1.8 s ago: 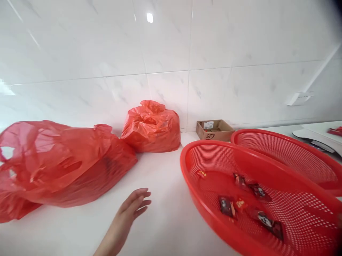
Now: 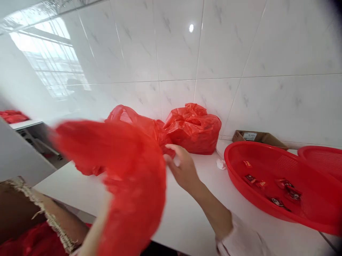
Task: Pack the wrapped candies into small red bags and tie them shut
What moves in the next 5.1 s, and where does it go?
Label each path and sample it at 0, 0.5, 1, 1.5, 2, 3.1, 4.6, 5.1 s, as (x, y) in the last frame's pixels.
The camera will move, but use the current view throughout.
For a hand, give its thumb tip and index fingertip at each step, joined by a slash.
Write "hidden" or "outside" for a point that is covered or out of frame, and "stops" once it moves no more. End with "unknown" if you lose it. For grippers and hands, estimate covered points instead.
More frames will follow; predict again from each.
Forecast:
small red plastic bag: hidden (212, 203) (206, 202) (202, 200) (223, 220) (213, 218) (216, 216) (217, 218)
small orange wrapped candy: (262, 185) (262, 185) (262, 185) (262, 185) (262, 185) (262, 185) hidden (230, 196)
dark brown wrapped candy: (278, 203) (278, 203) (278, 203) (278, 203) (278, 203) (278, 203) hidden (253, 208)
right hand: (166, 155)/(166, 147) (233, 212)/(237, 190) (231, 215)/(223, 200) (242, 210)/(236, 215) (216, 241)/(209, 239) (230, 224)/(221, 202) (262, 187)/(260, 182) (238, 192)/(225, 184)

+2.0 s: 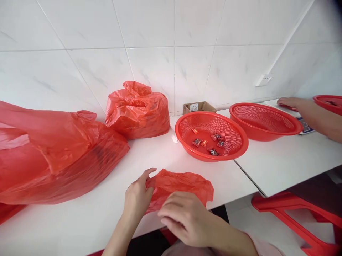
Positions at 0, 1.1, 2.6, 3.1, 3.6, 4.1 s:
small red plastic bag: (179, 187) (171, 190) (175, 186) (175, 187) (174, 186) (173, 185)
small orange wrapped candy: (204, 143) (204, 143) hidden (181, 166) (168, 187) (168, 187)
dark brown wrapped candy: (213, 152) (213, 152) hidden (194, 169) (183, 169) (183, 169)
left hand: (148, 187)/(156, 171) (153, 187)/(160, 175) (154, 180)/(156, 170) (154, 183)/(156, 169) (151, 185)/(156, 171) (150, 183)/(155, 170)
right hand: (168, 214)/(163, 216) (185, 186)/(178, 173) (204, 146)/(203, 143) (182, 162)/(174, 158) (186, 160)/(181, 157) (216, 142)/(214, 132)

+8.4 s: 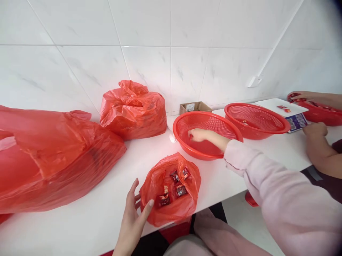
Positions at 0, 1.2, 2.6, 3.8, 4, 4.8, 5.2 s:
small red plastic bag: (171, 189) (165, 187) (168, 164) (164, 191) (166, 196) (161, 199) (162, 192)
left hand: (150, 197)/(139, 180) (123, 158)/(126, 152) (169, 150)/(172, 145) (105, 203)/(110, 207) (124, 185)/(131, 181) (147, 181)/(151, 177) (143, 186)/(146, 190)

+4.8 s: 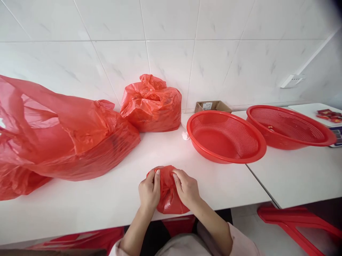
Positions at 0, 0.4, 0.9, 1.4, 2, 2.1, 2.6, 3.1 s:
small red plastic bag: (169, 191) (170, 184) (171, 188) (171, 189) (174, 192) (178, 190) (175, 189) (177, 186)
left hand: (157, 171)/(162, 169) (153, 176)/(156, 179) (165, 178)/(169, 177) (134, 183)/(136, 192) (166, 163)/(170, 171) (178, 170)/(179, 172) (170, 162)/(176, 169) (169, 164)/(175, 162)
right hand: (177, 175)/(172, 173) (186, 168)/(181, 168) (175, 173)/(173, 176) (204, 167)/(209, 178) (174, 164)/(176, 168) (169, 161)/(172, 167) (173, 153)/(171, 158) (194, 161)/(193, 160)

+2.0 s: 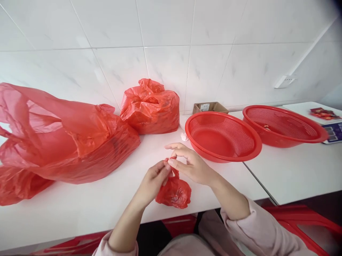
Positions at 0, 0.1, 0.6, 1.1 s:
left hand: (165, 163)/(169, 171) (177, 170)/(178, 171) (170, 161)/(175, 168) (168, 164)/(174, 162)
right hand: (173, 163)/(175, 167) (168, 160)/(171, 166) (171, 153)/(170, 158) (192, 159)/(191, 159)

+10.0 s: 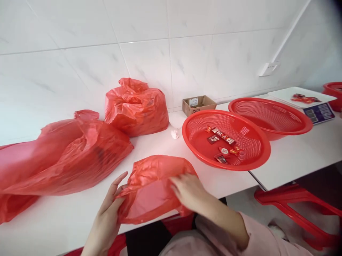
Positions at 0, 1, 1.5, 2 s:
small red plastic bag: (156, 188) (165, 189) (166, 194) (171, 192)
left hand: (128, 188)/(127, 173) (138, 188)/(141, 179) (137, 188)/(144, 178) (150, 188)/(149, 178)
right hand: (171, 189)/(166, 183) (192, 196)/(179, 178) (192, 193)/(177, 181) (220, 154)/(212, 142)

